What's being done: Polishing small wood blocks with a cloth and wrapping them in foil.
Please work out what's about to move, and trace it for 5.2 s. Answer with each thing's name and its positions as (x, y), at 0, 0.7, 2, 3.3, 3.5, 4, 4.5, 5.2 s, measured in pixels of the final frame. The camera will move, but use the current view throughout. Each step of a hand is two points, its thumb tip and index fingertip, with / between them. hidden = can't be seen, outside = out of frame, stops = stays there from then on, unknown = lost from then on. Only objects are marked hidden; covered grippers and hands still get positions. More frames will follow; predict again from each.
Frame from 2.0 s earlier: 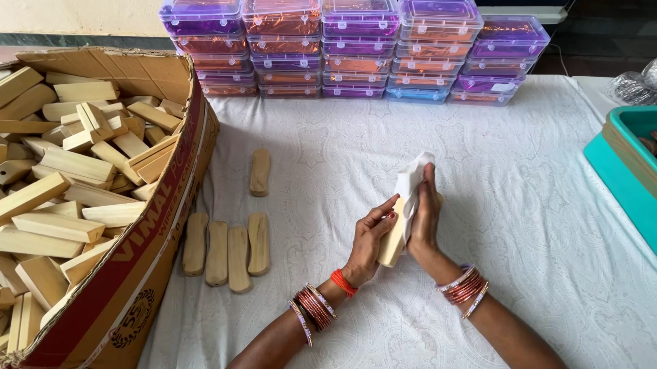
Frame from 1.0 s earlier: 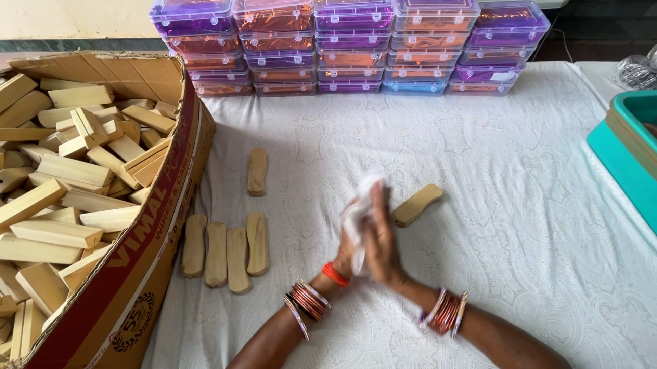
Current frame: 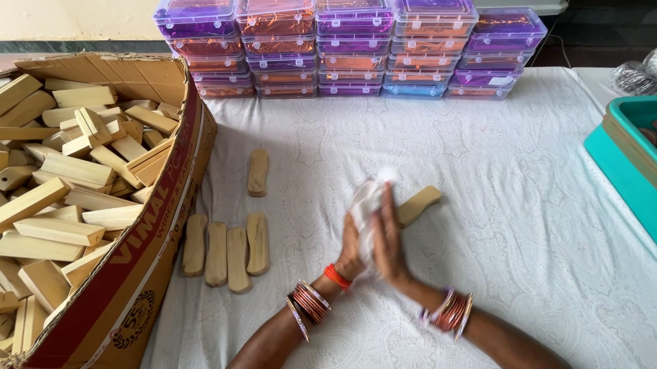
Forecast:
white cloth: (368, 207) (356, 212) (347, 225) (430, 179) (431, 175) (332, 198) (378, 211) (366, 200)
contoured pale wood block: hidden hidden (349, 209) (295, 201) stops
contoured pale wood block: (418, 205) (418, 205) (418, 205) (380, 193) (376, 191) (335, 184) hidden hidden
left hand: (356, 208)/(361, 196) (349, 198)/(363, 193) (351, 198)/(348, 183) (407, 212)/(414, 194) (383, 206)/(374, 176) (350, 187)/(338, 162) (376, 220)/(376, 198) (368, 216)/(376, 199)
right hand: (377, 213)/(391, 184) (365, 228)/(368, 197) (359, 238)/(373, 202) (463, 156)/(445, 150) (467, 148)/(442, 145) (355, 222)/(361, 181) (381, 206)/(378, 202) (373, 209)/(375, 179)

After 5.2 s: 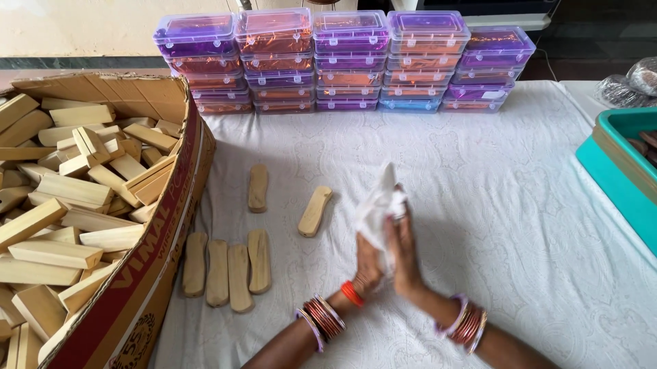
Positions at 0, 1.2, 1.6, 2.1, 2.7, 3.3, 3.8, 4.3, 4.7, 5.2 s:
white cloth: (380, 209) (390, 208) (343, 252) (359, 231) (366, 225) (385, 223) (411, 207) (365, 232) (363, 226) (402, 201)
contoured pale wood block: hidden (388, 243) (362, 211) hidden hidden (389, 245) (403, 252) (400, 252) stops
left hand: (380, 225)/(385, 209) (376, 228)/(391, 217) (378, 225)/(385, 211) (362, 226)/(371, 197) (358, 218)/(374, 208) (393, 232)/(397, 222) (402, 238)/(408, 224) (367, 238)/(373, 215) (374, 229)/(367, 215) (393, 235)/(401, 222)
right hand: (388, 218)/(388, 189) (396, 216)/(411, 189) (362, 256)/(377, 220) (371, 244)/(385, 213) (385, 224)/(402, 194) (401, 218)/(406, 192) (436, 194)/(420, 191) (370, 241)/(389, 205) (368, 242)/(388, 206) (415, 213)/(402, 209)

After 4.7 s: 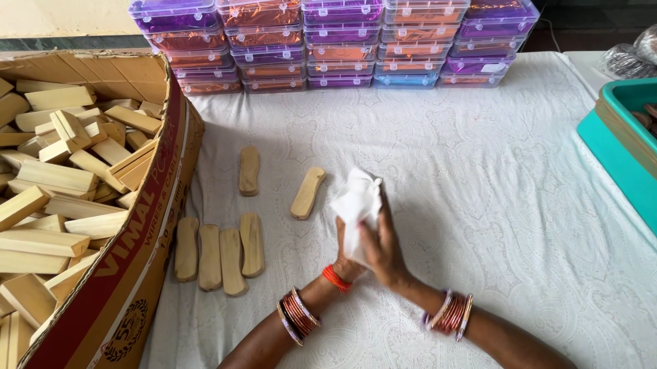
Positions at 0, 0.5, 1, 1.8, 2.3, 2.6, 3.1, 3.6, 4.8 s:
white cloth: (357, 207) (398, 180) (391, 210) (391, 208) (406, 218) (370, 217) (364, 216) (356, 223) (364, 220)
contoured pale wood block: (393, 233) (391, 232) (357, 206) (383, 210) (358, 208) (358, 208) (359, 207) (360, 206) (365, 207)
left hand: (370, 209)/(363, 195) (389, 215)/(397, 202) (347, 191)/(343, 171) (387, 218)/(371, 180) (363, 196)/(358, 181) (372, 224)/(364, 205) (389, 228)/(378, 209) (356, 211)/(352, 186) (366, 207)/(356, 185)
right hand: (362, 223)/(383, 186) (412, 192)/(398, 188) (386, 201)/(365, 207) (392, 211)/(377, 214) (391, 205)/(374, 199) (399, 210)/(382, 202) (383, 203)/(392, 173) (359, 229)/(377, 196) (379, 216)/(386, 191)

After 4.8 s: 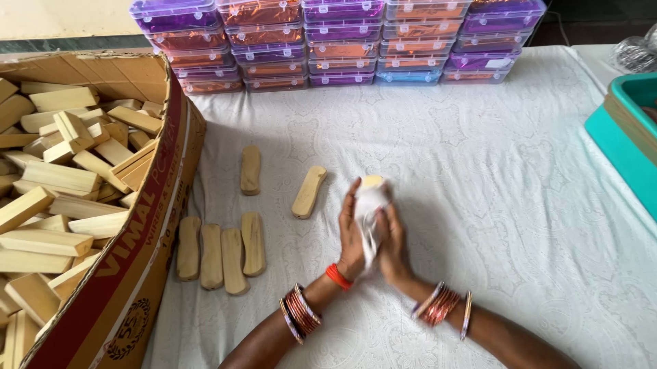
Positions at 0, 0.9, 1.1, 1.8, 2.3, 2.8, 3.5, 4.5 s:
white cloth: (370, 217) (358, 228) (412, 187) (398, 192) (383, 215) (354, 233) (354, 229) (367, 209)
contoured pale wood block: (371, 205) (364, 201) (396, 240) (401, 240) (383, 242) (371, 228) (352, 206) hidden
left hand: (371, 205)/(361, 183) (365, 228)/(351, 182) (391, 223)/(402, 209) (392, 223)/(404, 210) (386, 212)/(395, 211) (365, 222)/(371, 200) (356, 218)/(343, 189) (334, 199)/(366, 194)
right hand: (384, 213)/(391, 188) (371, 228)/(383, 195) (430, 185)/(413, 179) (421, 177)/(408, 160) (399, 202)/(393, 202) (361, 225)/(357, 195) (362, 235)/(359, 211) (398, 192)/(389, 178)

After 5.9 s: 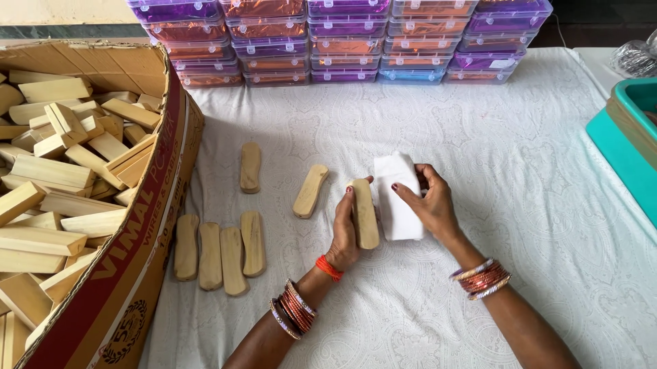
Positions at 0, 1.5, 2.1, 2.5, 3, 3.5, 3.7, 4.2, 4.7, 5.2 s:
white cloth: (397, 197) (401, 182) (422, 178) (380, 215) (361, 229) (386, 208) (366, 221) (362, 230) (402, 193) (418, 183)
contoured pale wood block: (364, 213) (397, 226) (403, 231) (368, 204) (354, 194) (375, 205) (361, 195) (354, 196) (389, 217) (400, 233)
left hand: (347, 190)/(369, 181) (394, 207)/(393, 181) (406, 212)/(408, 190) (360, 192)/(370, 185) (346, 184)/(346, 165) (381, 192)/(381, 174) (355, 190)/(355, 174) (354, 185)/(354, 172) (393, 201)/(398, 189) (400, 214)/(408, 200)
right hand: (397, 187)/(407, 170) (410, 181)/(395, 183) (442, 172)/(421, 171) (378, 221)/(388, 186) (366, 236)/(375, 197) (388, 213)/(389, 184) (366, 230)/(385, 189) (367, 238)/(378, 203) (406, 202)/(394, 189) (430, 183)/(412, 186)

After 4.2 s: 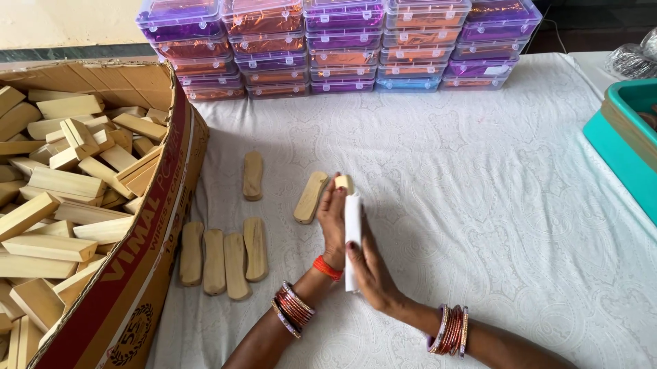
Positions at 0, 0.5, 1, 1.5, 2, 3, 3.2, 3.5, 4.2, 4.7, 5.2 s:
white cloth: (352, 236) (390, 198) (407, 189) (396, 193) (370, 219) (384, 207) (360, 227) (401, 189) (394, 197) (407, 189) (377, 215)
contoured pale wood block: (345, 203) (379, 222) (390, 238) (385, 229) (361, 211) (369, 212) (349, 201) (395, 237) (384, 235) (393, 237) (364, 210)
left hand: (344, 192)/(344, 179) (382, 207)/(387, 195) (389, 219)/(397, 206) (376, 208)/(380, 196) (352, 196)/(351, 180) (373, 205)/(365, 185) (343, 195)/(338, 177) (392, 224)/(397, 205) (382, 221)/(391, 209) (384, 220)/(391, 201) (361, 203)/(350, 180)
right hand: (356, 243)/(367, 209) (394, 207)/(384, 195) (417, 188)/(402, 192) (394, 202)/(386, 188) (366, 227)/(376, 191) (389, 213)/(383, 201) (359, 238)/(363, 210) (419, 189)/(397, 192) (403, 202)/(386, 203) (416, 192)/(399, 194) (382, 219)/(374, 202)

